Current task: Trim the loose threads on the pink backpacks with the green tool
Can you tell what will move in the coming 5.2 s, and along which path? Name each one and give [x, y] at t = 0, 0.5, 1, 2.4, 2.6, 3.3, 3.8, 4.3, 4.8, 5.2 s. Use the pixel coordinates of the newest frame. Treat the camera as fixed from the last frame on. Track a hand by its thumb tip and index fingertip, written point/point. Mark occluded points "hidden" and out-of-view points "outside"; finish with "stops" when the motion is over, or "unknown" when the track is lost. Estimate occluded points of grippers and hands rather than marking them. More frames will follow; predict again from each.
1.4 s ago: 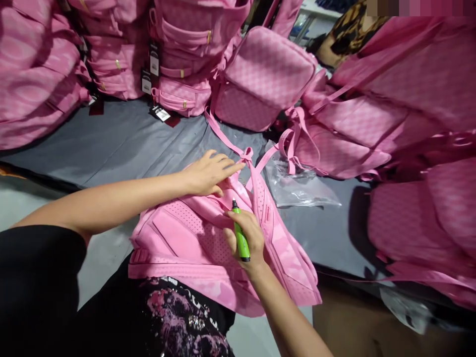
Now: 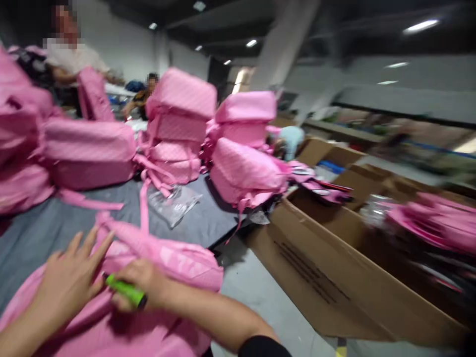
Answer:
green thread trimming tool: [126, 291] [126, 265] [129, 268] [123, 273] [118, 276] [115, 286] [119, 278] [112, 287] [99, 290] [106, 289]
pink backpack: [119, 293] [113, 314] [106, 315] [108, 311] [106, 315] [105, 322] [133, 300] [134, 302] [137, 296] [142, 292]
left hand: [106, 266]/[115, 234] [111, 265]/[117, 226] [107, 262]/[119, 225] [108, 262]/[119, 227] [107, 263]/[118, 227] [96, 275]/[103, 233] [83, 281]/[108, 232] [77, 282]/[105, 232] [74, 291]/[98, 233] [60, 289]/[99, 234]
right hand: [110, 304]/[112, 284] [120, 276]/[106, 278] [123, 273]/[112, 274] [113, 277]/[110, 276] [111, 277]/[109, 279] [102, 287]/[105, 288] [108, 284]/[103, 281] [100, 293]/[91, 290] [86, 293]/[77, 288] [96, 291]/[87, 292]

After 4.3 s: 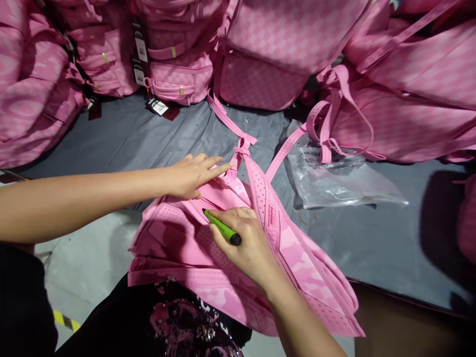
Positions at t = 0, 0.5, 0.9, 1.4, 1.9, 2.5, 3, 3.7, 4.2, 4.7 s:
green thread trimming tool: [222, 228] [212, 220] [217, 224] [214, 218] [210, 216] [204, 210] [204, 210] [197, 208] [383, 222] hidden
pink backpack: [231, 253] [236, 252] [241, 252] [237, 251] [238, 251] [233, 247] [228, 245] [208, 240] [213, 235] [218, 230]
clear plastic bag of cards: [341, 179] [341, 179] [341, 179] [341, 179] [341, 179] [341, 179] [341, 179] [341, 179] [341, 179] [318, 186]
left hand: [196, 193]/[233, 165] [193, 199]/[228, 161] [186, 189]/[228, 162] [187, 192]/[227, 163] [189, 194]/[227, 163] [187, 187]/[227, 165] [191, 185]/[228, 165] [188, 183]/[225, 167] unknown
right hand: [212, 223]/[206, 213] [203, 214]/[198, 203] [209, 218]/[203, 211] [206, 214]/[201, 205] [201, 212]/[196, 204] [196, 211]/[191, 203] [195, 209]/[191, 198] [189, 207]/[185, 199] [371, 217]/[355, 202] [306, 206]/[296, 189]

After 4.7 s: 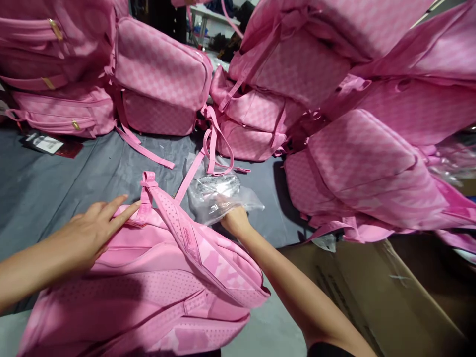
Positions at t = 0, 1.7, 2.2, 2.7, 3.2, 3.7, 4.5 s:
green thread trimming tool: hidden hidden hidden [205, 280] [130, 298] [126, 271] [66, 271]
pink backpack: [149, 278] [148, 278] [137, 313] [139, 323] [84, 355] [126, 313] [120, 314]
small black card with pink print: hidden hidden [234, 220] [158, 257] [89, 266] hidden hidden
clear plastic bag of cards: [222, 194] [220, 197] [210, 199] stops
left hand: [103, 233]/[137, 206] [103, 233]/[134, 203] [100, 241]/[134, 205] [102, 252]/[126, 208] [87, 274]/[90, 265] [78, 290]/[61, 242] [70, 290]/[56, 245]
right hand: [220, 212]/[211, 200] [212, 207]/[216, 202] [238, 227]/[236, 213] [175, 265]/[164, 267] [108, 274]/[78, 263] [127, 269]/[128, 276] [32, 296]/[75, 272]

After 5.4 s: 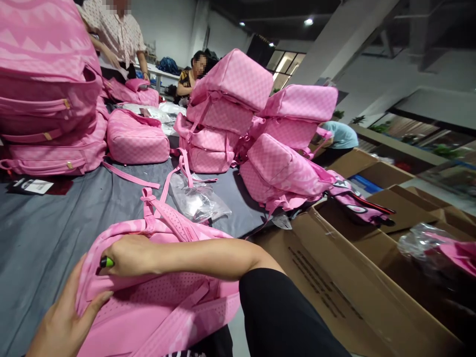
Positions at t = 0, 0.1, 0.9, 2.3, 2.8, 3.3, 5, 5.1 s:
green thread trimming tool: [106, 263] [101, 267] [115, 276] [179, 145] hidden hidden [213, 256] [206, 271]
pink backpack: [152, 288] [152, 292] [160, 295] [139, 121] stops
pink backpack: [45, 55] [45, 55] [45, 55] [45, 55] [45, 55] hidden hidden outside
stack of pink backpacks: [51, 136] [51, 136] [51, 136] [51, 136] [62, 129] [46, 163] outside outside
left hand: [101, 287]/[84, 257] [102, 287]/[85, 257] [109, 289]/[92, 257] [158, 106]/[145, 115] [82, 160]/[74, 159] [35, 216]/[20, 221] outside outside
right hand: [96, 277]/[107, 271] [98, 280]/[109, 270] [107, 288]/[114, 273] [166, 146]/[166, 144] unknown

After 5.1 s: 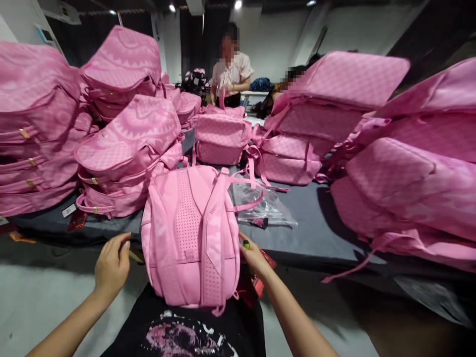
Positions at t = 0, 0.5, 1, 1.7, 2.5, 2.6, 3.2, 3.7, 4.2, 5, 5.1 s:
green thread trimming tool: [246, 246] [227, 213] [246, 230] [253, 208] [247, 208] [246, 208] [246, 214] [240, 229] [232, 228] [236, 210] [238, 212]
pink backpack: [191, 236] [219, 192] [219, 186] [215, 181] [204, 188] [204, 188] [204, 201] [211, 222] [217, 225] [220, 219] [220, 219]
left hand: [143, 243]/[149, 232] [218, 266]/[223, 248] [236, 211]/[227, 205] [227, 209]/[221, 205] [226, 207]/[221, 204] [226, 207]/[221, 204] [221, 200]/[218, 192] [220, 215]/[220, 215] [218, 199]/[230, 179] [222, 196]/[233, 178] [221, 195]/[232, 178]
right hand: [233, 233]/[232, 228] [227, 214]/[224, 206] [235, 222]/[242, 216] [241, 203]/[241, 206] [234, 206]/[236, 206] [234, 206]/[236, 206] [238, 208]/[242, 198] [233, 223]/[229, 214] [224, 229]/[220, 218] [230, 212]/[224, 211] [231, 211]/[225, 209]

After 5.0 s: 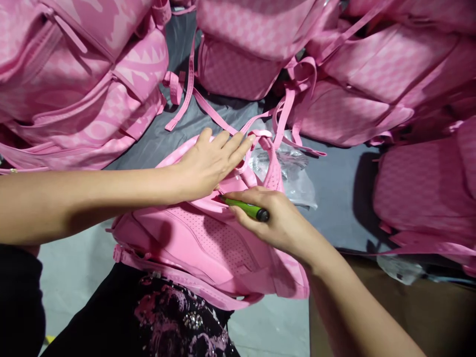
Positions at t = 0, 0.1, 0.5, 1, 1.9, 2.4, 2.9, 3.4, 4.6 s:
green thread trimming tool: [245, 208] [249, 212] [241, 204] [244, 206] [232, 206] [238, 214] [221, 203] [213, 197] [284, 191]
pink backpack: [212, 228] [212, 226] [206, 219] [206, 221] [227, 241] [231, 242] [225, 239] [220, 234] [209, 232]
left hand: [224, 172]/[253, 137] [222, 170]/[252, 136] [225, 171]/[253, 137] [225, 170]/[252, 139] [196, 177]/[248, 139] [187, 171]/[239, 134] [188, 166]/[236, 136] [186, 165]/[235, 138] [186, 164]/[228, 137]
right hand: [233, 210]/[224, 204] [235, 208]/[225, 200] [231, 202]/[220, 191] [231, 202]/[221, 193] [221, 203]/[215, 189] [225, 212]/[215, 198] [209, 198]/[201, 185] [204, 192]/[198, 179] [271, 195]/[277, 191]

